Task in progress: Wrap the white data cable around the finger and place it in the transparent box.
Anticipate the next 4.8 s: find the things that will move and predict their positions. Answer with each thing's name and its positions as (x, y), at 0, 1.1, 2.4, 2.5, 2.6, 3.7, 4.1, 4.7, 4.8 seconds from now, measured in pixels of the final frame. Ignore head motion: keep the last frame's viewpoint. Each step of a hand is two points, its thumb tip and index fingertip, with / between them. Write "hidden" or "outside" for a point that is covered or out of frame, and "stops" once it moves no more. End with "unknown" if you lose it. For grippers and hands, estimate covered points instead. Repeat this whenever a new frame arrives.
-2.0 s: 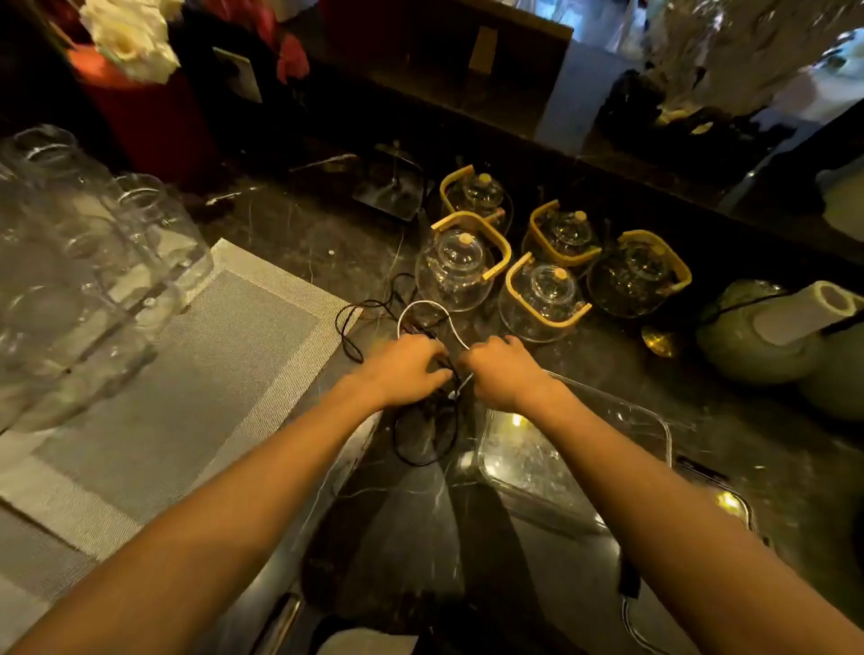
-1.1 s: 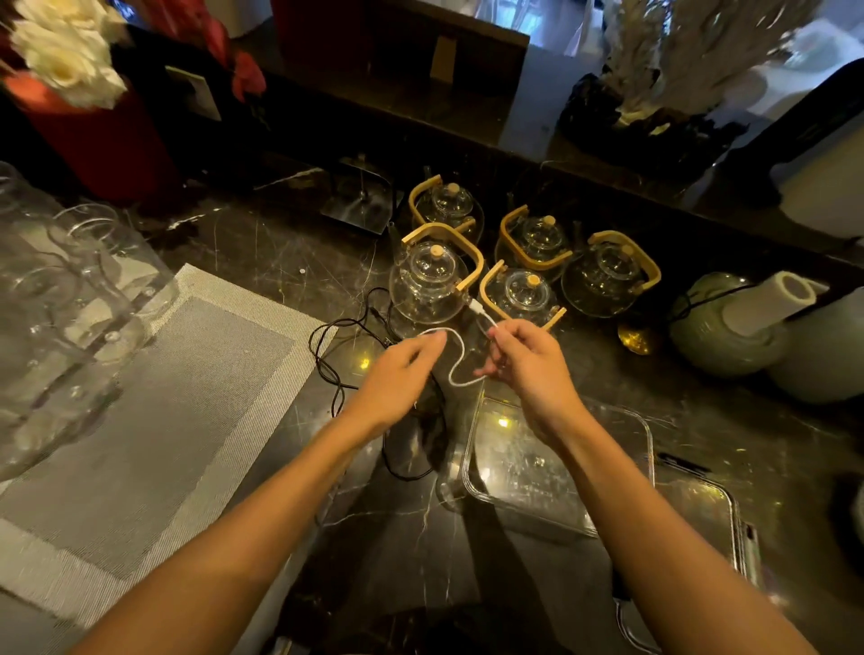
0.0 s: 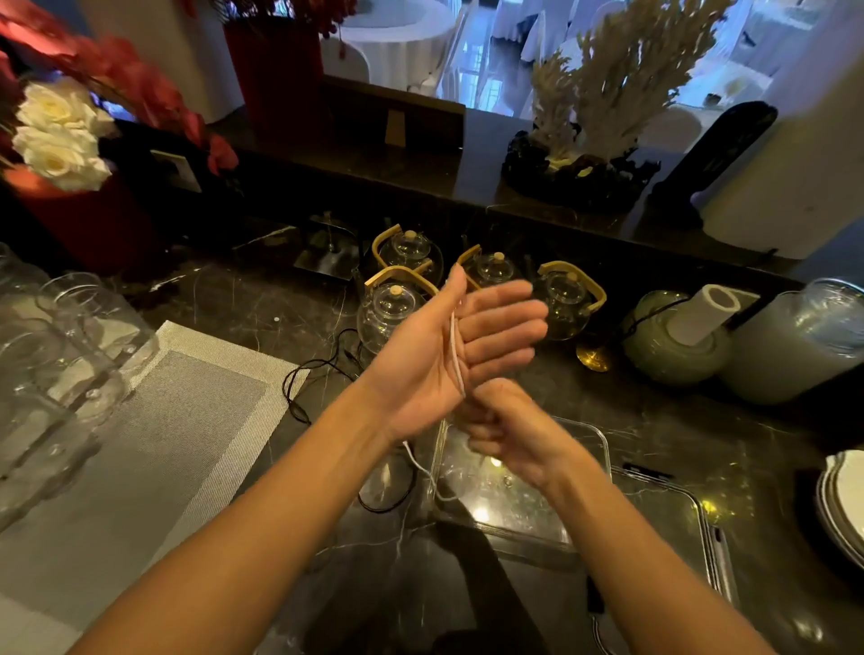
white data cable: (456, 362) (443, 371) (474, 413) (474, 422) (463, 417) (475, 400) (463, 377) (466, 407) (459, 410)
left hand: (458, 276)/(527, 297) (441, 312)/(486, 320) (460, 348)/(506, 372) (480, 372)/(514, 410) (493, 390)/(512, 436) (474, 357)/(509, 370) (472, 342)/(489, 340) (469, 349)/(501, 381) (462, 348)/(496, 376)
right hand: (456, 382)/(479, 408) (455, 407)/(450, 434) (467, 442)/(489, 467) (477, 415)/(489, 439) (485, 393)/(501, 418) (489, 390)/(468, 383) (479, 414)/(464, 399) (465, 465)/(445, 473) (466, 475)/(443, 483)

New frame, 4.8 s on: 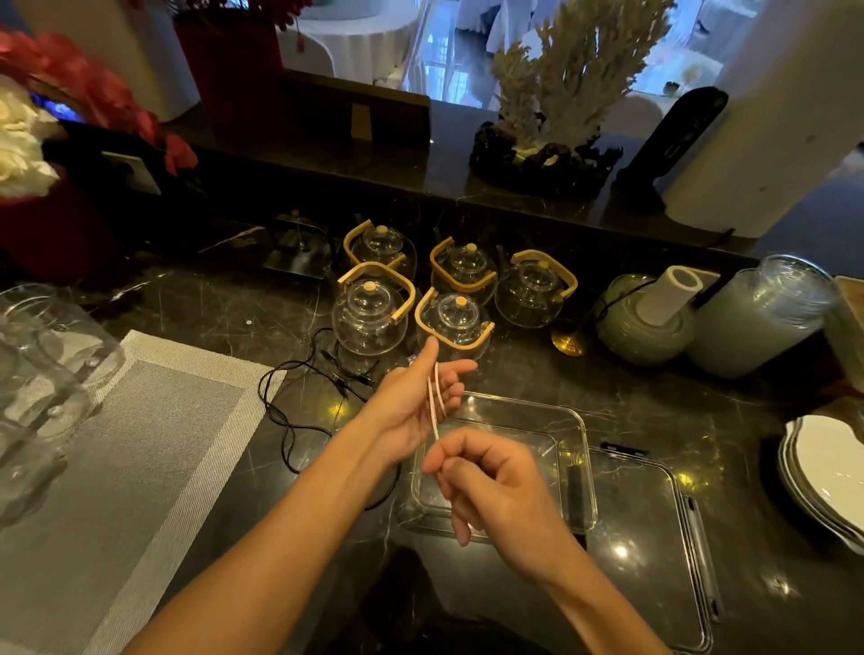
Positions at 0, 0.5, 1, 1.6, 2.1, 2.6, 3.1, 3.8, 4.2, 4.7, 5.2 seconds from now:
white data cable: (436, 400) (466, 394) (461, 414) (455, 387) (474, 403) (471, 403) (464, 414) (469, 415) (464, 414) (473, 430) (475, 436)
left hand: (437, 339)/(472, 365) (455, 348)/(429, 379) (476, 375)/(461, 400) (423, 354)/(436, 375) (459, 362)/(469, 392) (462, 383)/(472, 407) (448, 388)/(462, 408) (462, 390)/(473, 412) (467, 400)/(478, 429) (464, 423)/(466, 423) (460, 423)/(467, 413)
right hand: (445, 463)/(422, 472) (483, 408)/(462, 403) (477, 412)/(458, 421) (497, 403)/(474, 392) (478, 410)/(465, 415) (465, 415)/(469, 412) (500, 383)/(490, 374) (473, 426)/(462, 424) (479, 402)/(477, 401) (484, 434)/(488, 428) (480, 434)/(480, 433)

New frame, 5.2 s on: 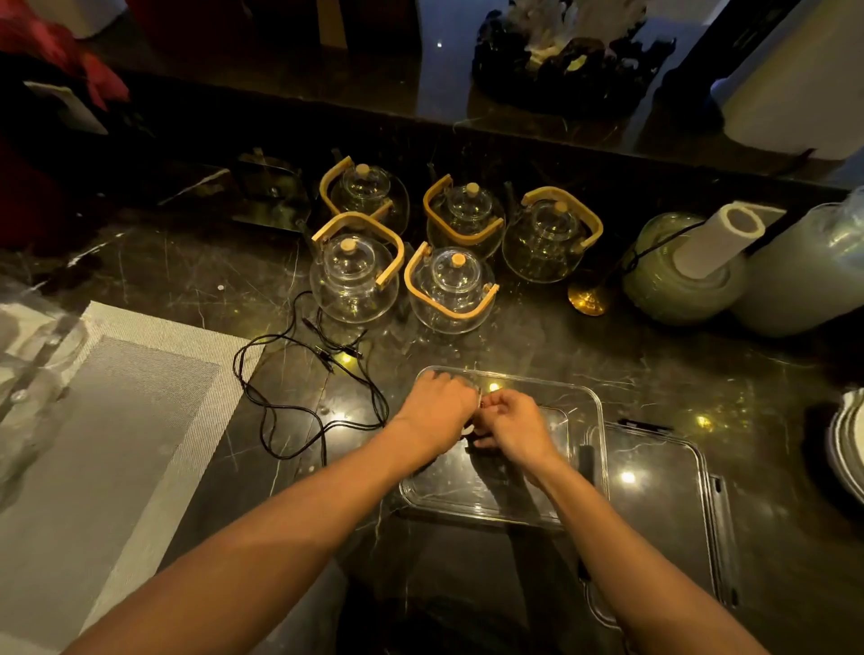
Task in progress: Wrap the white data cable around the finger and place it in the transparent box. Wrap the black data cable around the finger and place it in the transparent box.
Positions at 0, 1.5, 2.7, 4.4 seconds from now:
white data cable: (475, 416) hidden (410, 491) (410, 491)
black data cable: (294, 381) (291, 352) (448, 387) (355, 437)
left hand: (457, 405)/(466, 392) (323, 350)/(327, 350) (413, 381)/(438, 374) (404, 347)/(454, 422)
right hand: (480, 414)/(480, 412) (343, 348)/(348, 342) (499, 233)/(465, 250) (406, 339)/(424, 375)

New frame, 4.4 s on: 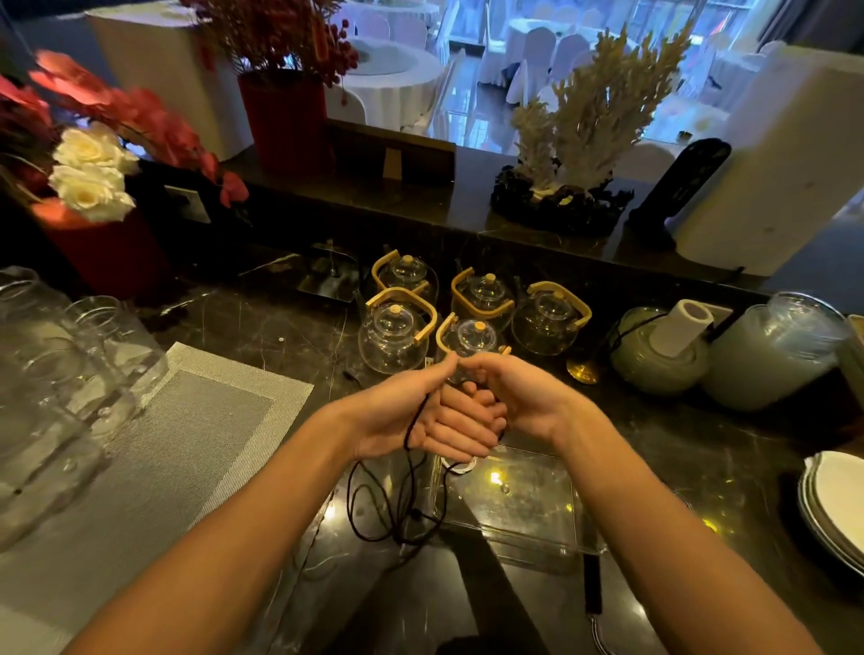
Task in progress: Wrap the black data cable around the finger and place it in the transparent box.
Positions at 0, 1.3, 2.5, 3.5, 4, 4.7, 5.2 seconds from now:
black data cable: (416, 421) (437, 429) (441, 366) (436, 372) (459, 422) (475, 409) (471, 405)
left hand: (458, 354)/(486, 420) (472, 358)/(507, 410) (469, 321)/(509, 343) (449, 303)/(490, 310) (485, 376)/(503, 421) (483, 347)/(497, 370) (474, 337)/(480, 365)
right hand: (452, 359)/(467, 382) (480, 391)/(497, 399) (459, 396)/(479, 421) (462, 428)/(486, 472) (495, 356)/(501, 383) (475, 435)/(469, 455) (485, 462)/(485, 494)

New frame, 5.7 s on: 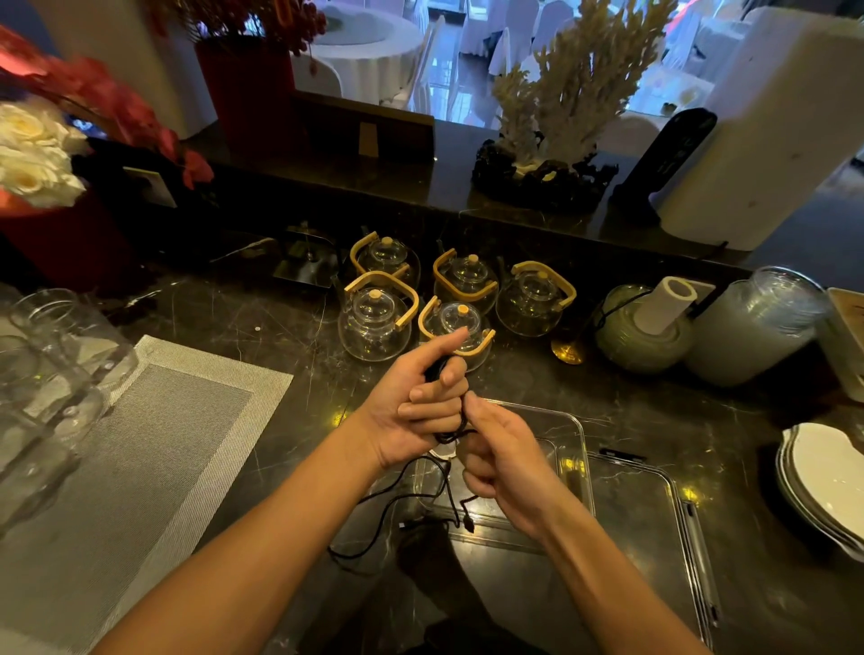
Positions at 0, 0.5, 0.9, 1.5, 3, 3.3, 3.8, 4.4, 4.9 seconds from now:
black data cable: (450, 412) (448, 409) (454, 407) (447, 396) (481, 410) (486, 407) (477, 399) (472, 404) (463, 412)
left hand: (470, 340)/(458, 383) (481, 364)/(461, 389) (458, 358)/(453, 383) (441, 343)/(436, 366) (487, 352)/(486, 380) (487, 350)/(487, 377) (474, 344)/(476, 369) (475, 365)/(470, 381) (470, 372)/(469, 393)
right hand: (464, 396)/(443, 412) (463, 411)/(458, 416) (470, 408)/(471, 421) (543, 438)/(529, 432) (495, 415)/(483, 429) (503, 410)/(492, 402) (497, 415)/(479, 406) (457, 425)/(472, 398) (469, 407)/(467, 402)

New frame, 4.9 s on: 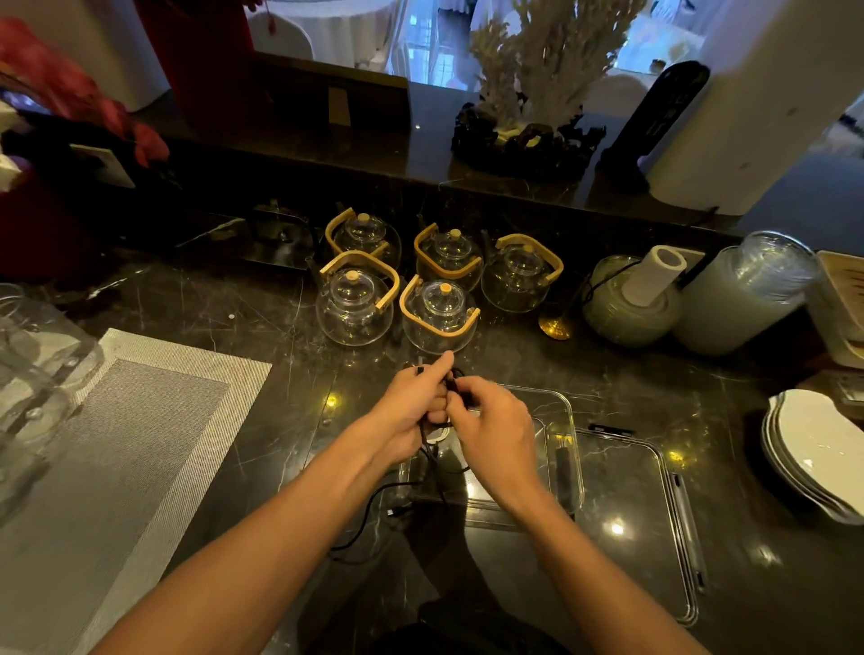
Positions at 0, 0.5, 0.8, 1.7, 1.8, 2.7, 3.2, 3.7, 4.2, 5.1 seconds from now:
black data cable: (447, 398) (446, 400) (462, 406) (459, 417) (459, 418) (455, 428) (447, 426) (434, 432) (463, 429) (489, 436)
left hand: (453, 357)/(452, 378) (452, 353)/(451, 378) (479, 358)/(470, 385) (461, 366)/(445, 404) (461, 372)/(444, 406) (468, 371)/(465, 401) (459, 374)/(468, 401) (461, 377)/(468, 398) (463, 378)/(483, 401) (485, 427)/(498, 416)
right hand: (452, 393)/(451, 387) (526, 355)/(519, 356) (471, 403)/(462, 408) (476, 372)/(473, 394) (501, 353)/(483, 370) (477, 420)/(458, 422) (448, 417)/(457, 391) (456, 410)/(453, 390) (486, 380)/(486, 376) (511, 427)/(518, 429)

